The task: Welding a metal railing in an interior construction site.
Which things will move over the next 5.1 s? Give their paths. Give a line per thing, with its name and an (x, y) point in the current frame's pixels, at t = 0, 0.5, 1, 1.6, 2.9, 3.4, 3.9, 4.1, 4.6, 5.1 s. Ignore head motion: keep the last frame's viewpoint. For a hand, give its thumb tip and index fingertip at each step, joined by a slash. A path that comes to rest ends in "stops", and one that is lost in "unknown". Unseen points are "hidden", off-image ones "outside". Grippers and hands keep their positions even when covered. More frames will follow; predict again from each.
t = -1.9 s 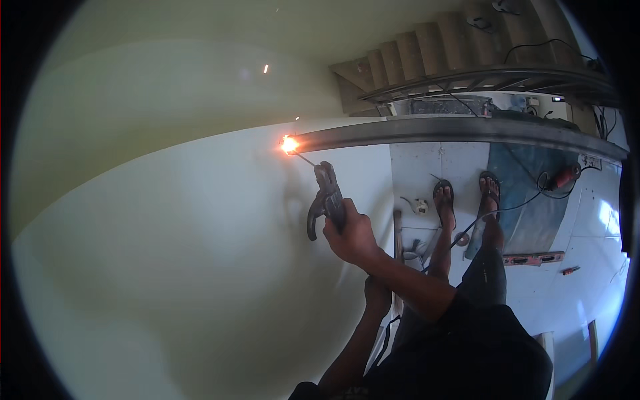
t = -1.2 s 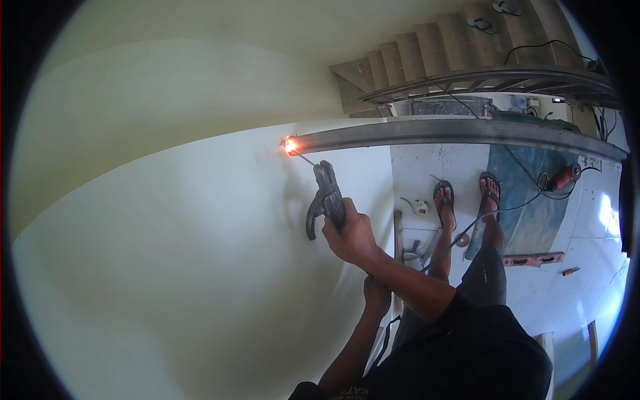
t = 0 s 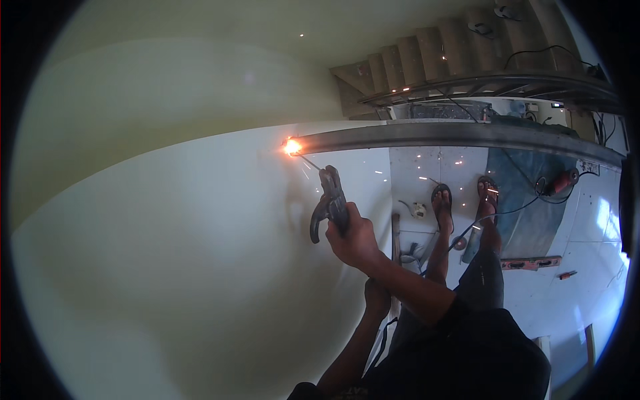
welding electrode holder with rod: (333, 198) (329, 195) (326, 194) (336, 203) (388, 213) (397, 215) (401, 217) (402, 215) (405, 209) (416, 189)
left hand: (391, 283)/(387, 277) (389, 282)/(386, 275) (389, 281)/(387, 276) (392, 284)/(393, 279) (541, 209)/(531, 162) (508, 149)/(494, 115) (507, 147)/(492, 115) (517, 148)/(502, 114) (519, 152)/(509, 118) (503, 223)/(492, 200)
right hand: (330, 225)/(339, 212) (327, 222)/(338, 207) (326, 220)/(337, 204) (334, 229)/(343, 215) (396, 239)/(402, 226) (408, 242)/(411, 226) (414, 241)/(417, 227) (415, 242)/(416, 223) (418, 238)/(419, 220) (421, 209)/(424, 201)

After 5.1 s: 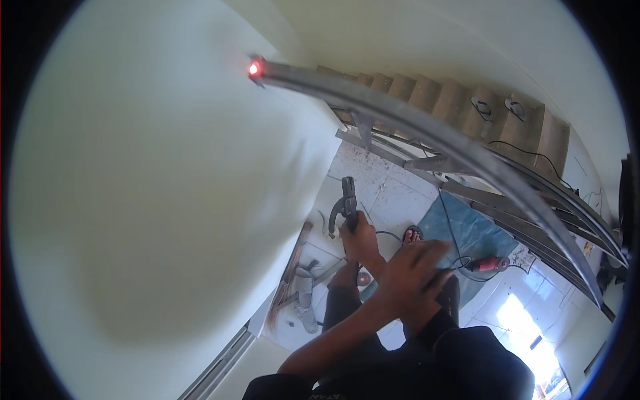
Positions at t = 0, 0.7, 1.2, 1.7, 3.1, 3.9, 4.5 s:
welding electrode holder with rod: (348, 202) (344, 171) (357, 188) (354, 188) (366, 181) (348, 161) (341, 156)
left hand: (444, 270)/(445, 240) (324, 251)/(311, 237) (280, 271)/(281, 265) (295, 253)/(289, 246) (297, 250)/(291, 231) (325, 234)/(324, 234) (326, 235)/(327, 239)
right hand: (344, 225)/(351, 218) (342, 184)/(345, 179) (346, 199)/(349, 197) (343, 198)/(347, 194) (358, 195)/(361, 191) (344, 173)/(349, 168) (340, 168)/(343, 161)

